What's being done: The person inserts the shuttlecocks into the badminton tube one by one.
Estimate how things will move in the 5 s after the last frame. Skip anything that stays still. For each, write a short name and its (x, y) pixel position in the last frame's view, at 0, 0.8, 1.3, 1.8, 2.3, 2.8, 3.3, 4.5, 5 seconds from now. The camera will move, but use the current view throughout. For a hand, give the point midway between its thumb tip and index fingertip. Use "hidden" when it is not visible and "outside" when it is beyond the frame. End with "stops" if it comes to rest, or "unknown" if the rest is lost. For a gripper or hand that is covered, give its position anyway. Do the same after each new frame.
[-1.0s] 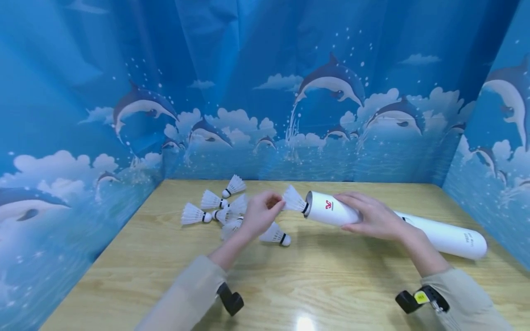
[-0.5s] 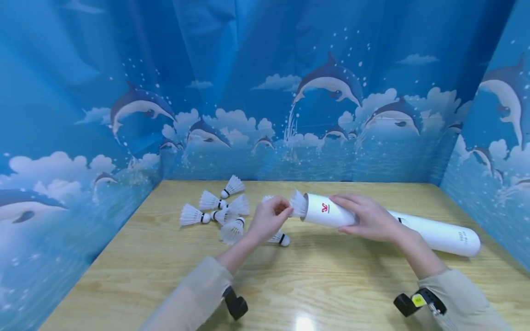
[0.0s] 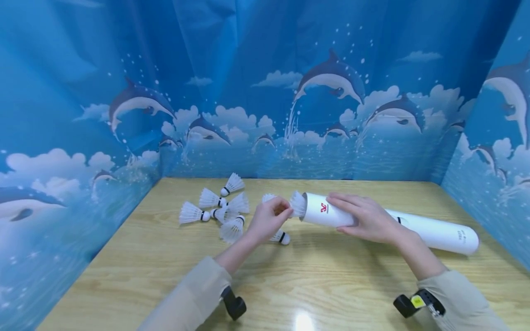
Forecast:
left hand: (292, 211) (300, 216) (303, 215) (305, 216) (298, 213) (265, 210) (237, 218) (234, 222) (228, 221)

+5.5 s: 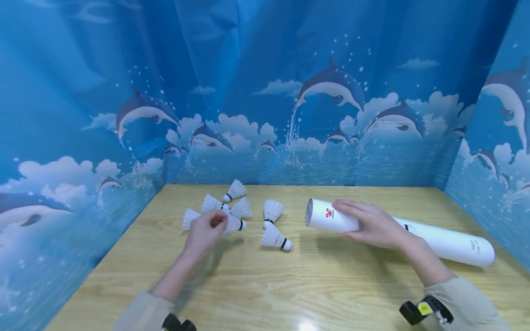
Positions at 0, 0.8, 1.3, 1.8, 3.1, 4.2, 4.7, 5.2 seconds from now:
white shuttlecock: (234, 223) (267, 213) (286, 212) (301, 215) (305, 213) hidden hidden hidden
left hand: (226, 220) (257, 213) (277, 212) (295, 212) (305, 215) (308, 215) (285, 215) (263, 223)

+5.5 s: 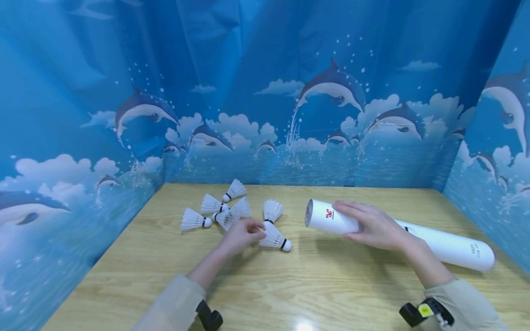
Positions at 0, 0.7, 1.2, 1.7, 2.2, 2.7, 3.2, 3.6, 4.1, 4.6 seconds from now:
white shuttlecock: (274, 239) (273, 238) (273, 227) (288, 216) (293, 213) (300, 216) (302, 215) (303, 214) (305, 213) hidden
left hand: (264, 232) (264, 236) (262, 227) (273, 217) (282, 217) (291, 220) (294, 216) (299, 221) (304, 223) (306, 222)

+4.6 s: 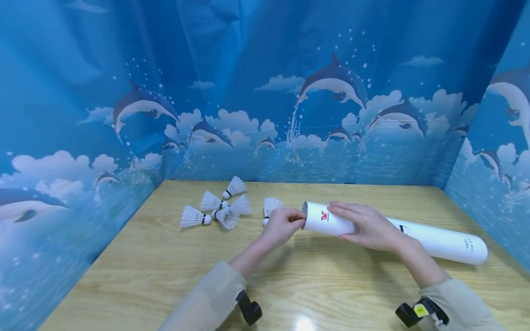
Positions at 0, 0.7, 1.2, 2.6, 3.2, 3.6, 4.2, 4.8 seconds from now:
white shuttlecock: (195, 217) (195, 217) (195, 217) (195, 217) (196, 218) (196, 218) (192, 219) (204, 211)
left hand: (307, 221) (306, 220) (285, 213) (187, 206) (181, 212) (183, 215) (181, 216) (191, 208)

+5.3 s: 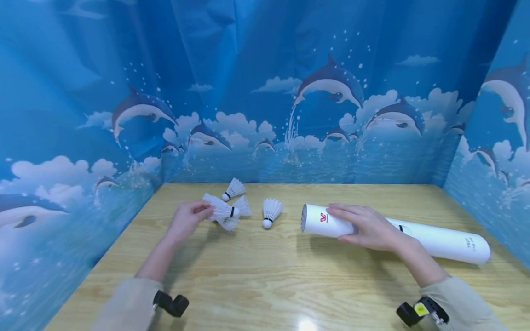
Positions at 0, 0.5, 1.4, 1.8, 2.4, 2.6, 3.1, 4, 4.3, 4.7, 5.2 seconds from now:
white shuttlecock: (223, 211) (250, 215) (287, 214) (294, 216) (298, 216) (298, 215) (298, 216) hidden hidden hidden hidden
left hand: (212, 208) (240, 213) (278, 214) (288, 216) (295, 218) (295, 217) (295, 218) (302, 221) (302, 221) (301, 222) (282, 217)

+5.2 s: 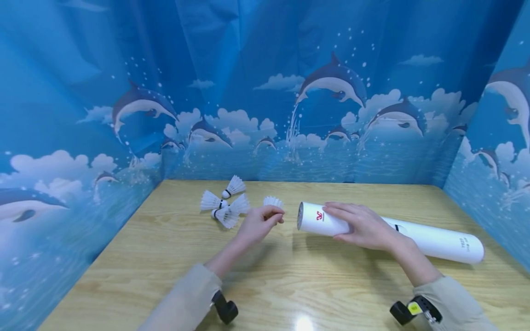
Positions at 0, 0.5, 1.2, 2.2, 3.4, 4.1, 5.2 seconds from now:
white shuttlecock: (226, 217) (226, 217) (226, 217) (223, 220) (240, 215) (264, 215) (291, 215)
left hand: (283, 216) (247, 205) (224, 205) (218, 209) (233, 206) (256, 206) (284, 209)

